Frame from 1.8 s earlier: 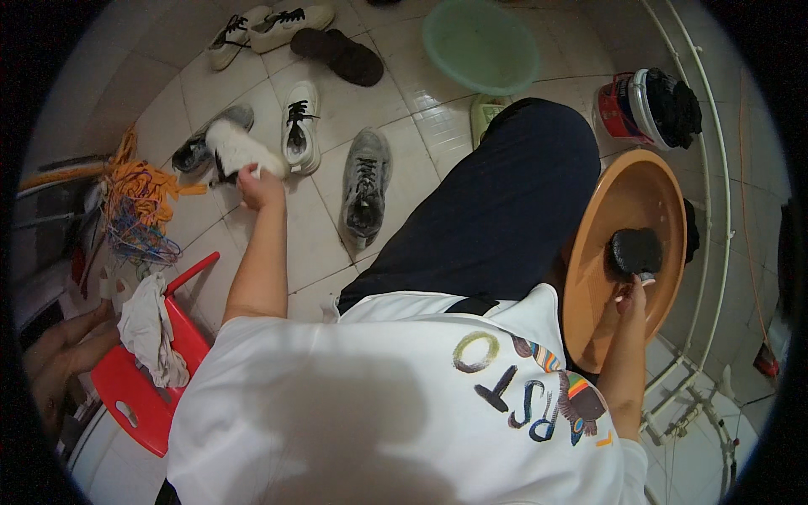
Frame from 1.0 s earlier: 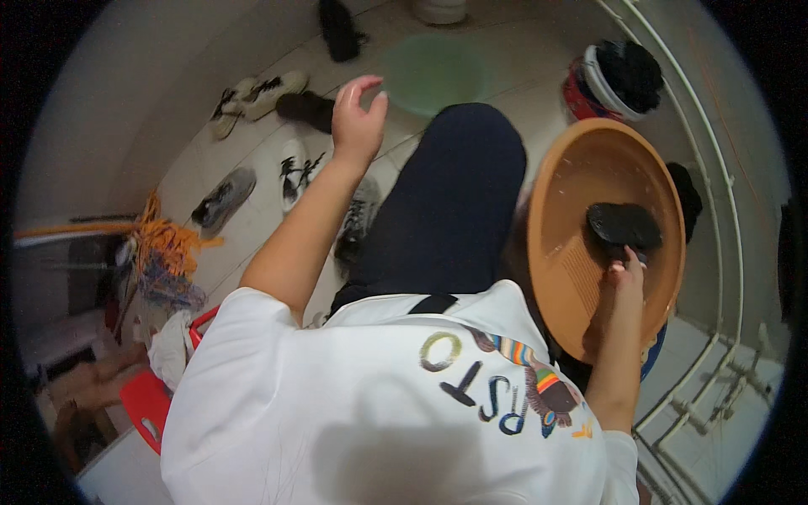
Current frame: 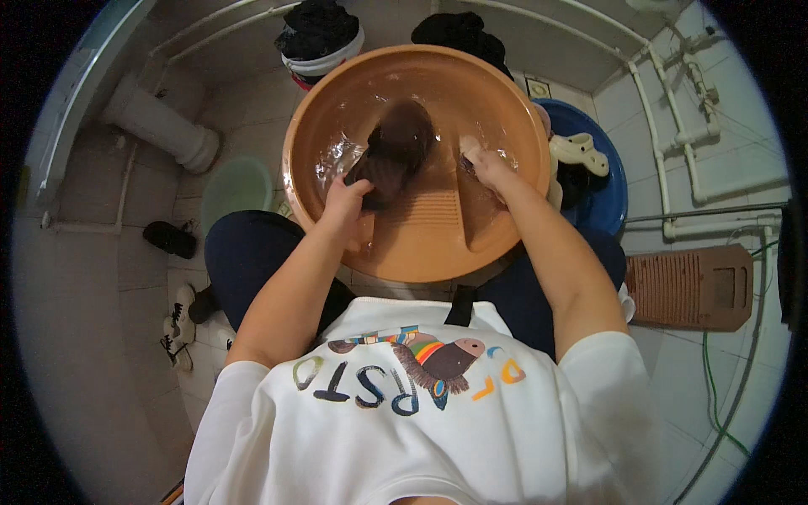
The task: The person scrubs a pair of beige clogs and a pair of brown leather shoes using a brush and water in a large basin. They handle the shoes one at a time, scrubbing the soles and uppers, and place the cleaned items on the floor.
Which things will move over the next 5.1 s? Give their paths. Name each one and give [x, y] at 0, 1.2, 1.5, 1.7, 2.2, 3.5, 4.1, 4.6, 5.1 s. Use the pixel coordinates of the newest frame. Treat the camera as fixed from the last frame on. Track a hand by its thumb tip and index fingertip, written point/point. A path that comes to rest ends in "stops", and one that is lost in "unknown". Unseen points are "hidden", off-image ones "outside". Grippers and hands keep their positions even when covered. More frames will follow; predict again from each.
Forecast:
dark brown sandal: [393, 154] [392, 140] [402, 147] [411, 145] [404, 147] [403, 149] [404, 149] [406, 147] [399, 147]
pink scrub brush: [472, 151] [482, 158] [473, 123] [404, 144] [472, 138] [401, 164] [417, 143] [400, 156] [450, 121]
left hand: [373, 182]/[361, 169] [361, 183]/[354, 158] [366, 191]/[361, 162] [375, 195]/[372, 164] [358, 172]/[353, 148] [381, 201]/[354, 166] [395, 199]/[356, 153] [391, 197]/[365, 156] [371, 165]/[380, 170]
right hand: [477, 160]/[474, 151] [495, 166]/[492, 155] [485, 140]/[484, 134] [421, 160]/[418, 148] [483, 156]/[483, 153] [421, 179]/[418, 169] [429, 157]/[431, 154] [419, 174]/[418, 164] [450, 142]/[452, 133]

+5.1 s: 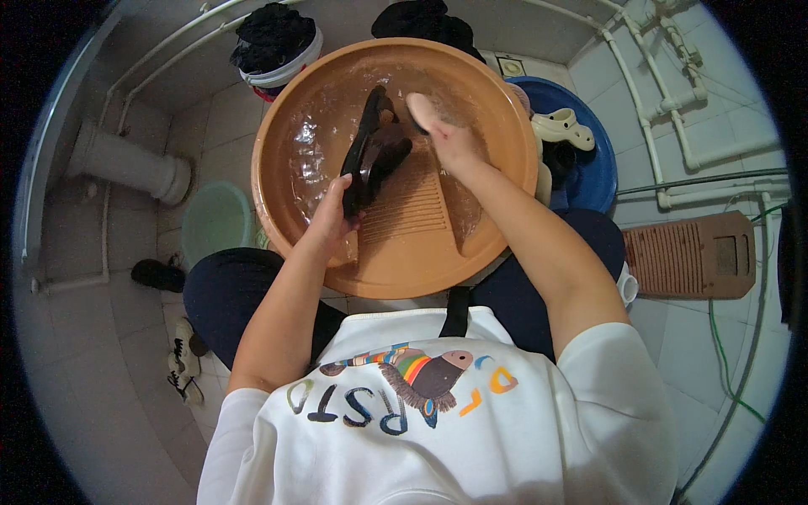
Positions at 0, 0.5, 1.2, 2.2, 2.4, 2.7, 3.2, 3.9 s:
dark brown sandal: [374, 151] [367, 165] [370, 178] [381, 169] [373, 168] [382, 165] [394, 183] [398, 180]
pink scrub brush: [425, 115] [453, 125] [418, 137] [408, 143] [394, 173] [405, 180] [375, 143] [412, 160]
left hand: [346, 175]/[357, 178] [322, 179]/[371, 186] [317, 189]/[340, 198] [396, 225]/[366, 206] [397, 224]/[361, 191] [403, 230]/[400, 213] [418, 237]/[416, 231] [421, 230]/[417, 230]
right hand: [428, 137]/[429, 127] [456, 139]/[456, 127] [433, 153]/[431, 143] [446, 175]/[425, 147] [439, 203]/[419, 183] [449, 205]/[433, 176] [410, 165]/[415, 159] [431, 180]/[432, 171]

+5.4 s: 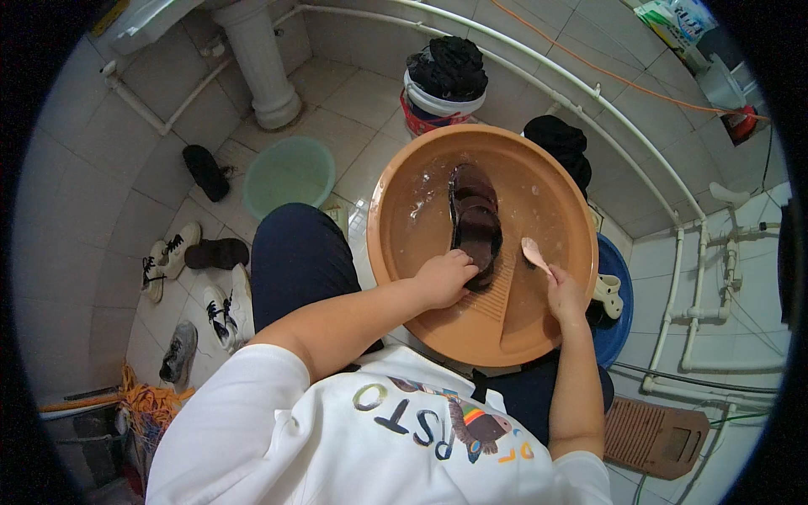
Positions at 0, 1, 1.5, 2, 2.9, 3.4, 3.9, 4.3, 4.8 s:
dark brown sandal: [475, 225] [479, 226] [475, 249] [469, 245] [471, 253] [464, 249] stops
pink scrub brush: [537, 256] [533, 263] [532, 263] [532, 265] [518, 236] [547, 256] [531, 263] [524, 263] [534, 270]
left hand: [463, 292]/[474, 272] [472, 284]/[477, 273] [486, 267]/[494, 241] [477, 243]/[463, 209] [483, 265]/[483, 252] [478, 246]/[468, 245] [474, 244]/[469, 245] [471, 243]/[467, 244] [471, 245]/[460, 229]
right hand: [552, 276]/[552, 266] [541, 282]/[544, 271] [541, 285]/[544, 272] [540, 285]/[542, 273] [535, 256]/[540, 258] [561, 274]/[566, 269] [542, 278]/[538, 268] [542, 274]/[537, 264] [554, 290]/[553, 281]

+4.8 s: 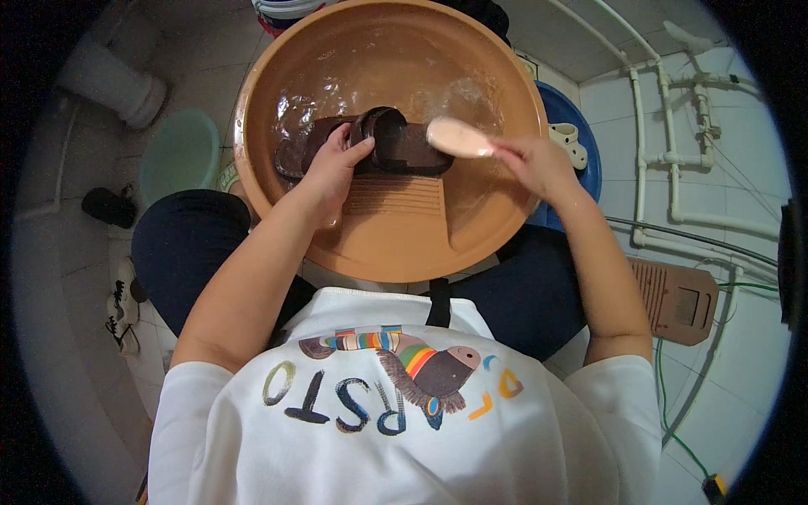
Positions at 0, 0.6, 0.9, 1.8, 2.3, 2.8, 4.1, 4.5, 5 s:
dark brown sandal: [366, 145] [351, 141] [353, 138] [341, 138] [345, 142] [348, 141] [355, 136] [372, 132] [380, 129]
pink scrub brush: [463, 140] [407, 119] [469, 111] [407, 121] [372, 116] [438, 103] [387, 128] [465, 143] [446, 94]
left hand: [370, 139]/[356, 125] [367, 138]/[360, 121] [375, 138]/[362, 120] [365, 137]/[378, 129] [372, 150]/[381, 149] [369, 139]/[383, 138] [355, 120]/[378, 119] [358, 128]/[347, 118] [367, 143]/[352, 116]
right hand: [497, 158]/[493, 147] [435, 136]/[435, 129] [479, 122]/[483, 122] [435, 152]/[430, 136] [405, 140]/[398, 126] [458, 132]/[455, 121] [425, 158]/[418, 139] [478, 158]/[475, 149] [468, 138]/[465, 116]

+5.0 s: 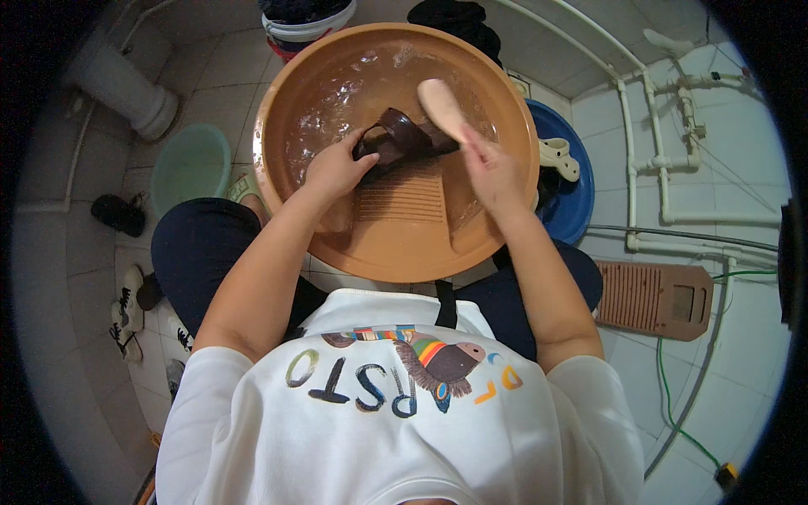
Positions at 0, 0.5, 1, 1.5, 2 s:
dark brown sandal: [385, 145] [380, 140] [365, 126] [389, 122] [414, 107]
pink scrub brush: [444, 112] [440, 120] [418, 119] [480, 116] [495, 128]
left hand: [374, 158]/[359, 133] [363, 148]/[365, 146] [350, 133]/[355, 140] [358, 135]/[367, 140] [369, 141]/[369, 116]
right hand: [465, 152]/[462, 132] [458, 149]/[454, 131] [442, 157]/[438, 142] [482, 129]/[478, 127] [512, 102]/[489, 115]

